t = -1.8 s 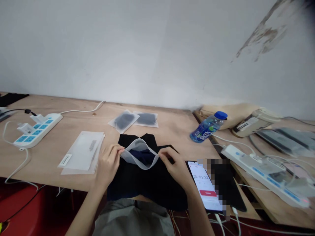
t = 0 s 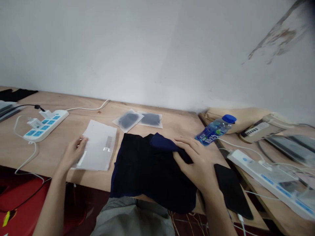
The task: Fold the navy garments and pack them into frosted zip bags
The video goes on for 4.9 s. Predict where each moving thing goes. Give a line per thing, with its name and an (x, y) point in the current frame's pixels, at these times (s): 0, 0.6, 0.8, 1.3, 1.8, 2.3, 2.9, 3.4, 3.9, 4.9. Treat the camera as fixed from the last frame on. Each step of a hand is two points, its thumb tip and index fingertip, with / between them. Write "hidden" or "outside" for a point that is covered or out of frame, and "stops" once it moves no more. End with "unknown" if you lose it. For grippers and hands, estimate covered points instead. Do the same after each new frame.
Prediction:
frosted zip bag: (98, 146) (89, 147) stops
navy garment: (162, 144) (156, 148) (150, 155) (147, 155) (137, 168) (134, 171) (122, 173) (124, 173) (141, 172) (150, 173)
left hand: (89, 138)/(88, 142) (113, 152)/(112, 147) (130, 162)/(130, 158) (135, 163)/(135, 162) (121, 169)/(117, 164) (122, 163)/(123, 160) (88, 168)/(86, 163) (126, 193)/(127, 177) (103, 156)/(103, 148) (138, 147)/(141, 142)
right hand: (175, 150)/(171, 144) (158, 159)/(160, 154) (160, 165)/(159, 159) (157, 160)/(157, 158) (154, 166)/(153, 161) (141, 166)/(140, 166) (149, 170)/(142, 165) (151, 173)/(144, 171) (175, 149)/(172, 145) (171, 145)/(168, 141)

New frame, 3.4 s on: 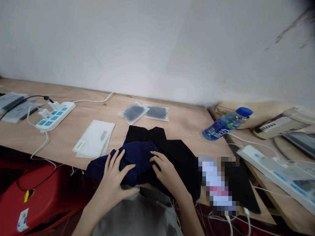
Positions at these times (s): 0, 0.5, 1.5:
navy garment: (130, 163) (147, 162) (155, 164)
left hand: (132, 181)/(132, 166) (109, 146)/(110, 138) (143, 139)/(146, 134)
right hand: (156, 164)/(149, 162) (183, 141)/(179, 137) (177, 138)/(174, 134)

